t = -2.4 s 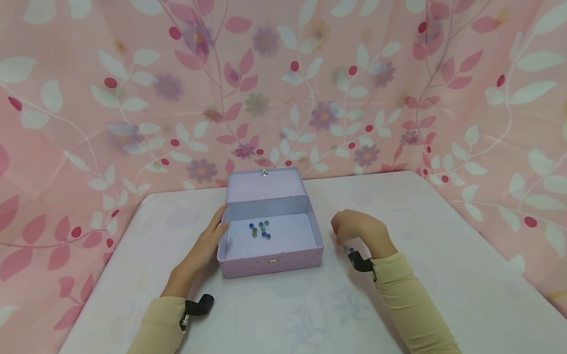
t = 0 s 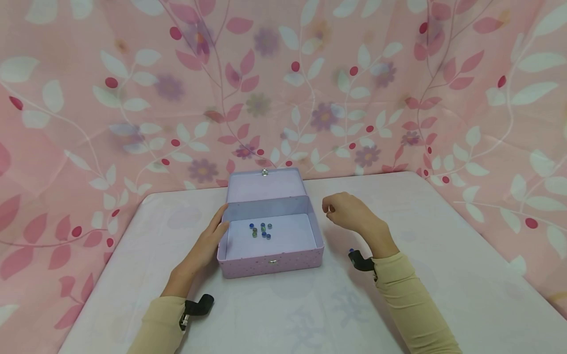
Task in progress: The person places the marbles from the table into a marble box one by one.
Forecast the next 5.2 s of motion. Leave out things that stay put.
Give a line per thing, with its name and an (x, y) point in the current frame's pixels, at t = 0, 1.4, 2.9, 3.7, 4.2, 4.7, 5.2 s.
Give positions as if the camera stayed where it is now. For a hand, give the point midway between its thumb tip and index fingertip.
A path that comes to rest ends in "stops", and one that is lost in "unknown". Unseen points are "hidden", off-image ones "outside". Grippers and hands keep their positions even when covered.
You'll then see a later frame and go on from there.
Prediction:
green glass marble: (329, 209) (300, 221) (290, 243) (272, 228) stops
right hand: (325, 215) (295, 227) (293, 238) (305, 215) (325, 223) (341, 240) (351, 252)

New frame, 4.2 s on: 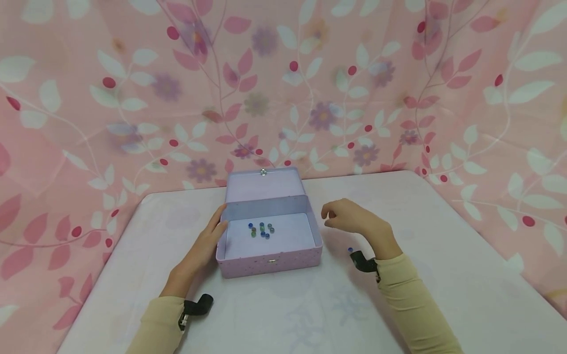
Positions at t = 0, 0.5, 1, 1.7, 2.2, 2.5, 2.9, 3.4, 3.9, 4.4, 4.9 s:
blue glass marble: (350, 250) (350, 250) hidden hidden hidden hidden hidden hidden hidden (291, 224) (287, 229)
right hand: (323, 222) (340, 239) (349, 251) (347, 246) (340, 236) (337, 233) (330, 224) (314, 218) (298, 224) (289, 232) (287, 236)

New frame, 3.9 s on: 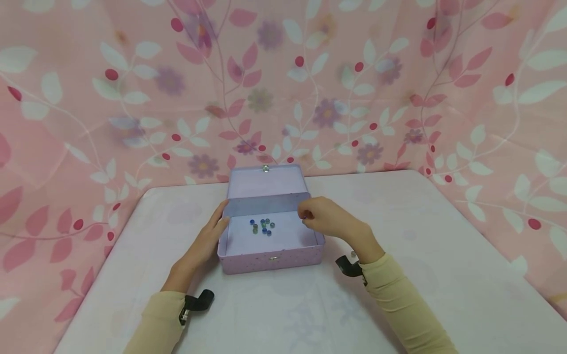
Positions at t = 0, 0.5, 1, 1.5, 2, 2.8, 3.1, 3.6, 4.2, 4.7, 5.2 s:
blue glass marble: hidden (295, 223) (291, 229) hidden hidden (268, 228) stops
amber glass marble: (353, 254) (353, 254) (353, 254) (353, 254) (353, 254) (353, 254) (353, 254) (353, 254) (353, 254) (353, 254) (346, 239)
right hand: (301, 222) (291, 230) (289, 234) (292, 234) (294, 234) (292, 221) (303, 212) (327, 202) (342, 226) (351, 255) (351, 249)

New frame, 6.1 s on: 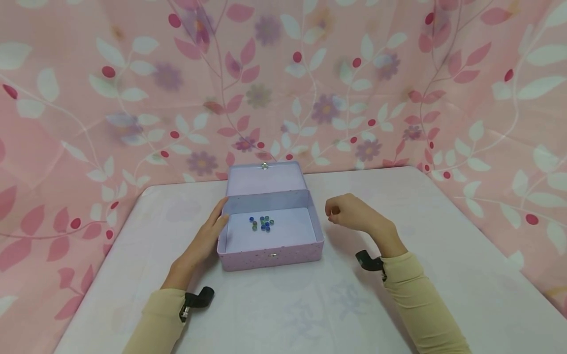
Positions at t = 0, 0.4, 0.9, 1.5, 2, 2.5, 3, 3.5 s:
amber glass marble: (330, 213) (323, 207) (316, 208) (302, 216) (296, 221) (294, 225) (294, 230) (293, 229)
right hand: (329, 219) (320, 212) (310, 213) (298, 222) (291, 227) (291, 231) stops

